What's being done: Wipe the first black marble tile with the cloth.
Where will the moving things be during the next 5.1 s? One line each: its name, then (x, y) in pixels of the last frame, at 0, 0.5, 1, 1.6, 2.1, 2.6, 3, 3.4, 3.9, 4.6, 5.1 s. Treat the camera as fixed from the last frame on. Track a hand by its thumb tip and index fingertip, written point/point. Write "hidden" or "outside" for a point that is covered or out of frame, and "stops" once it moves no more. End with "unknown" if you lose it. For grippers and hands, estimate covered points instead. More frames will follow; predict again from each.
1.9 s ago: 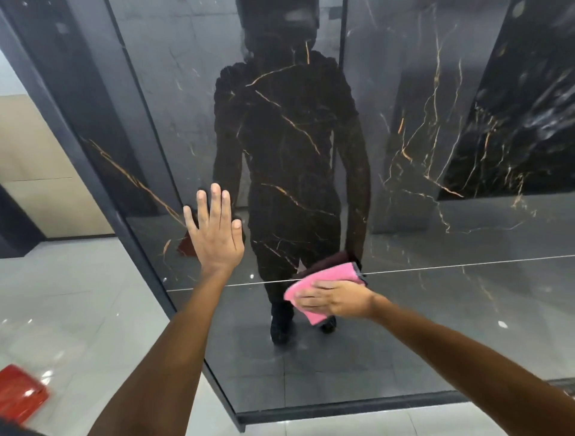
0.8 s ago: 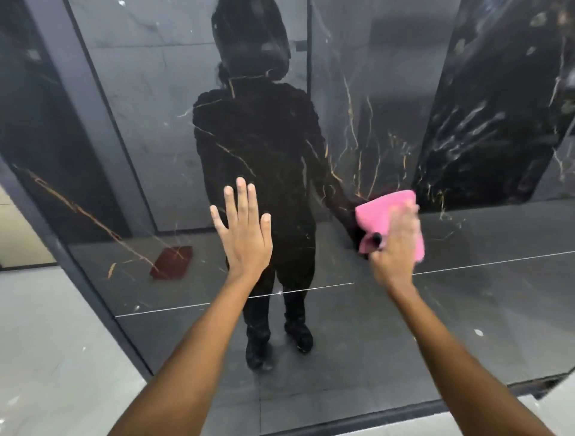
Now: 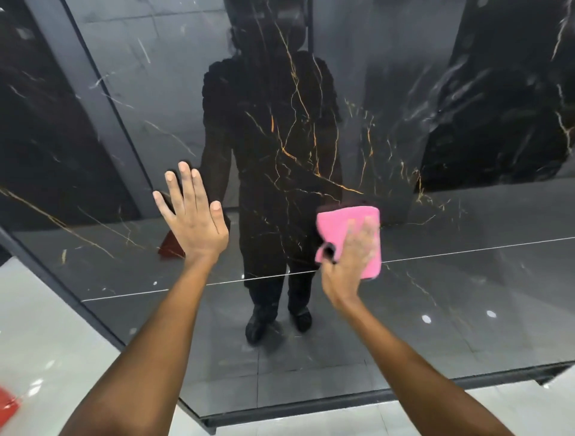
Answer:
pink microfiber cloth: (349, 241) (315, 181) (294, 102) (291, 112) (290, 9) outside outside outside hidden outside outside
left hand: (210, 195)/(184, 166) (211, 188)/(189, 161) (174, 84)/(133, 31) (174, 83)/(133, 33) outside outside outside outside outside outside outside
right hand: (315, 250)/(329, 211) (293, 203)/(288, 159) (278, 143)/(257, 106) (290, 119)/(244, 89) (294, 54)/(227, 9) outside outside unknown

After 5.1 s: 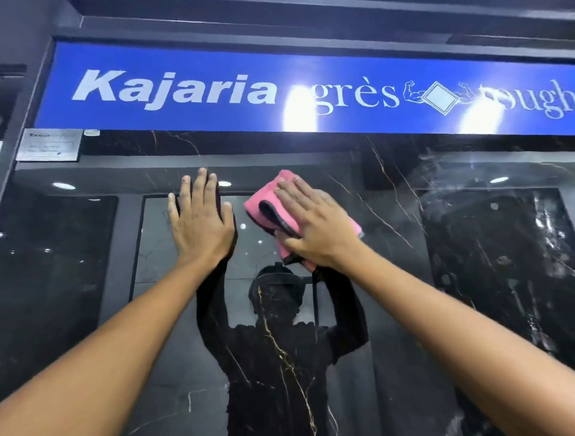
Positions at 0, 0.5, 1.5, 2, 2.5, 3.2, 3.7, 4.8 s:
pink microfiber cloth: (301, 216) (377, 219) (440, 172) (443, 185) (428, 166) (445, 301) (417, 302) outside
left hand: (221, 201)/(206, 174) (305, 182)/(285, 157) (303, 187)/(284, 162) (305, 186)/(285, 160) (309, 250)/(285, 220) (308, 252)/(287, 222) (311, 260)/(292, 225) (272, 414)/(250, 373)
right hand: (281, 234)/(280, 189) (373, 225)/(366, 186) (419, 182)/(419, 144) (422, 190)/(429, 152) (409, 174)/(412, 143) (425, 321)/(409, 275) (395, 344)/(386, 297) outside/(356, 433)

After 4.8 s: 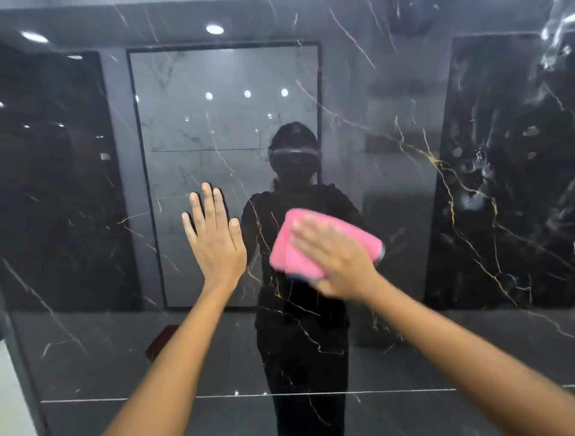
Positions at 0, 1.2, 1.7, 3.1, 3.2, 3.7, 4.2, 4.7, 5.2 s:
pink microfiber cloth: (324, 245) (358, 292) (370, 311) (372, 273) (349, 330) (296, 286) (250, 261) (299, 241) (405, 244)
left hand: (228, 217)/(210, 189) (287, 275)/(275, 242) (286, 274)/(274, 244) (276, 277)/(268, 247) (241, 290)/(227, 264) (182, 289)/(167, 264) (184, 289)/(169, 263) (185, 293)/(169, 267) (296, 272)/(292, 242)
right hand: (310, 263)/(294, 231) (343, 310)/(323, 280) (356, 326)/(341, 293) (345, 292)/(346, 267) (332, 343)/(319, 319) (288, 311)/(270, 289) (240, 277)/(223, 249) (280, 279)/(268, 246) (383, 255)/(396, 220)

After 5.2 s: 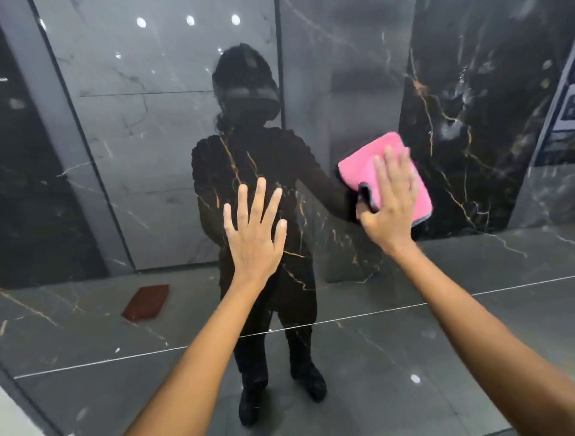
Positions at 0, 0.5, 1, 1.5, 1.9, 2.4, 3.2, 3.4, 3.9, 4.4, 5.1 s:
pink microfiber cloth: (385, 180) (421, 166) (482, 81) (529, 9) (491, 36) outside outside outside outside outside outside
left hand: (278, 217)/(271, 187) (280, 215)/(272, 186) (352, 78)/(344, 33) (347, 77)/(338, 34) (348, 76)/(338, 33) outside outside outside outside outside outside
right hand: (363, 193)/(377, 156) (388, 191)/(404, 151) (461, 91)/(481, 42) (485, 47)/outside (477, 54)/outside outside outside outside outside outside outside

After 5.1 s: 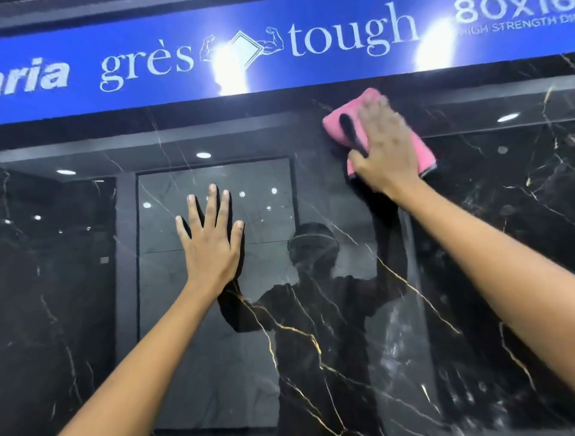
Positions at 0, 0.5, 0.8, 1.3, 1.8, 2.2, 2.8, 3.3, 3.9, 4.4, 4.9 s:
pink microfiber cloth: (378, 137) (335, 260) (375, 188) (364, 227) (339, 281) (347, 267) (337, 434) (334, 407) (392, 353) (386, 391) outside
left hand: (238, 220)/(222, 191) (242, 248)/(227, 219) (237, 287)/(226, 256) (235, 303)/(225, 271) (238, 326)/(226, 293) (239, 335)/(230, 302) (239, 366)/(232, 329) (251, 374)/(238, 339) (256, 392)/(243, 354) (245, 426)/(232, 385) outside/(226, 420)
right hand: (346, 178)/(343, 131) (325, 291)/(301, 249) (352, 222)/(347, 177) (354, 256)/(342, 208) (327, 336)/(303, 289) (331, 325)/(312, 270) outside/(298, 412) (351, 432)/(294, 414) (389, 377)/(353, 339) (383, 391)/(346, 354) outside

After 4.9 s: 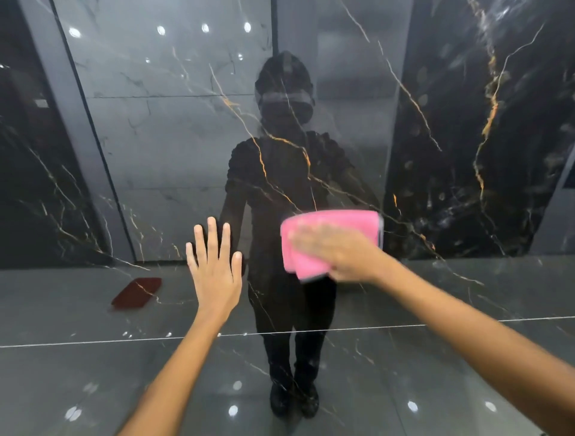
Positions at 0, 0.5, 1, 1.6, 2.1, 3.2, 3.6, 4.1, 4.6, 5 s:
pink microfiber cloth: (331, 242) (324, 262) (341, 268) (325, 262) (362, 231) (412, 263) (435, 206) (401, 238) (404, 281) (536, 51)
left hand: (233, 250)/(220, 222) (233, 250)/(220, 223) (247, 270)/(230, 244) (250, 278)/(235, 252) (257, 278)/(236, 253) (333, 248)/(313, 221) (331, 252)/(310, 226) (329, 255)/(312, 228) (328, 260)/(313, 235) (353, 127)/(337, 92)
right hand: (336, 255)/(296, 237) (328, 257)/(300, 240) (339, 281)/(308, 258) (323, 282)/(296, 251) (345, 268)/(327, 232) (408, 272)/(379, 253) (420, 228)/(414, 188) (399, 273)/(367, 249) (398, 288)/(372, 268) (506, 76)/(523, 27)

